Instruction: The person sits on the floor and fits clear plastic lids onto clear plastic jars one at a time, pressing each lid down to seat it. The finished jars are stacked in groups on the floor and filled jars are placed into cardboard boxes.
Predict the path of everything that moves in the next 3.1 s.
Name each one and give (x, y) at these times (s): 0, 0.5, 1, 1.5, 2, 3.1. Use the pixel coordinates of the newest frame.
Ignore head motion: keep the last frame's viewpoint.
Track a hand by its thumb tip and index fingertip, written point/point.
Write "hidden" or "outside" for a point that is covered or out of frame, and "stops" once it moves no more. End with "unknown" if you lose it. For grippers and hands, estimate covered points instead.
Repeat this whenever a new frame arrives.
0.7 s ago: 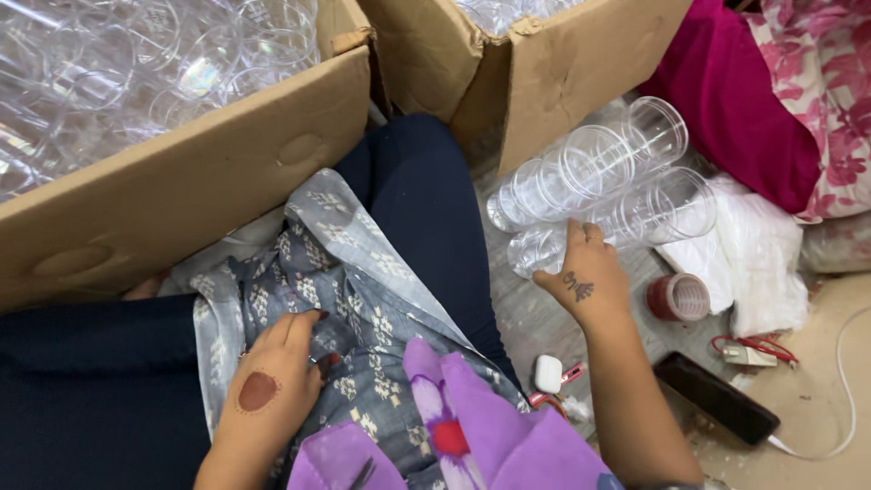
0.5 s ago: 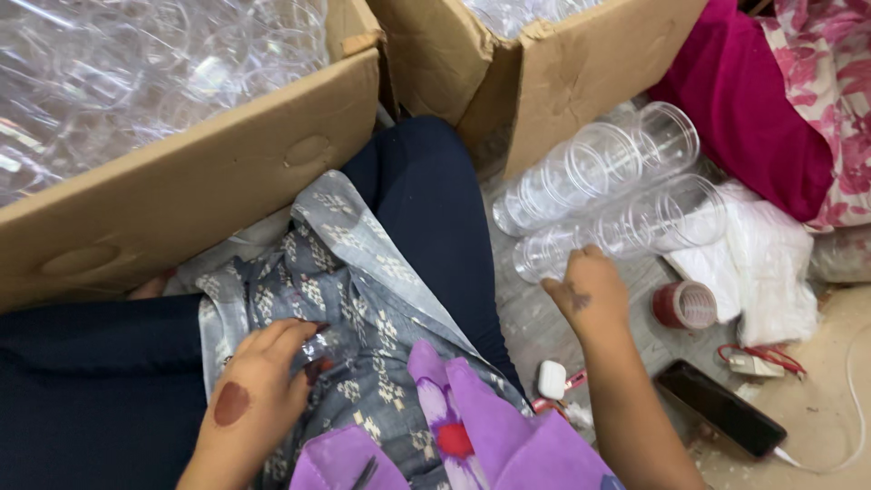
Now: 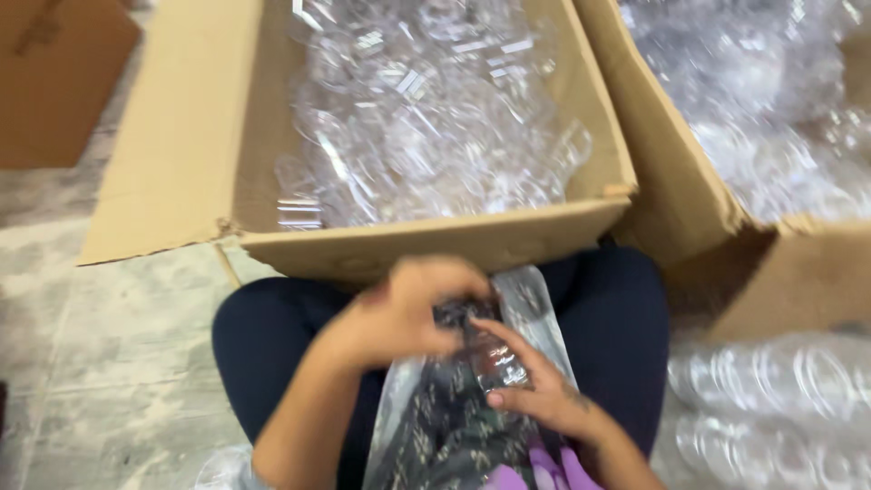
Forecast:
clear plastic lid: (498, 362) (487, 360) (526, 350) (489, 451) (499, 455) (528, 443)
clear plastic jar: hidden (450, 194) (386, 201) (415, 465) (423, 452) (492, 448)
left hand: (469, 335)/(479, 287) (460, 225)/(424, 171) (335, 203)/(335, 145) (444, 446)/(433, 417) outside/(409, 389) outside/(496, 427)
right hand: (488, 403)/(475, 326) (476, 411)/(465, 329) (508, 390)/(536, 291) outside/(464, 382) outside/(485, 386) outside/(511, 370)

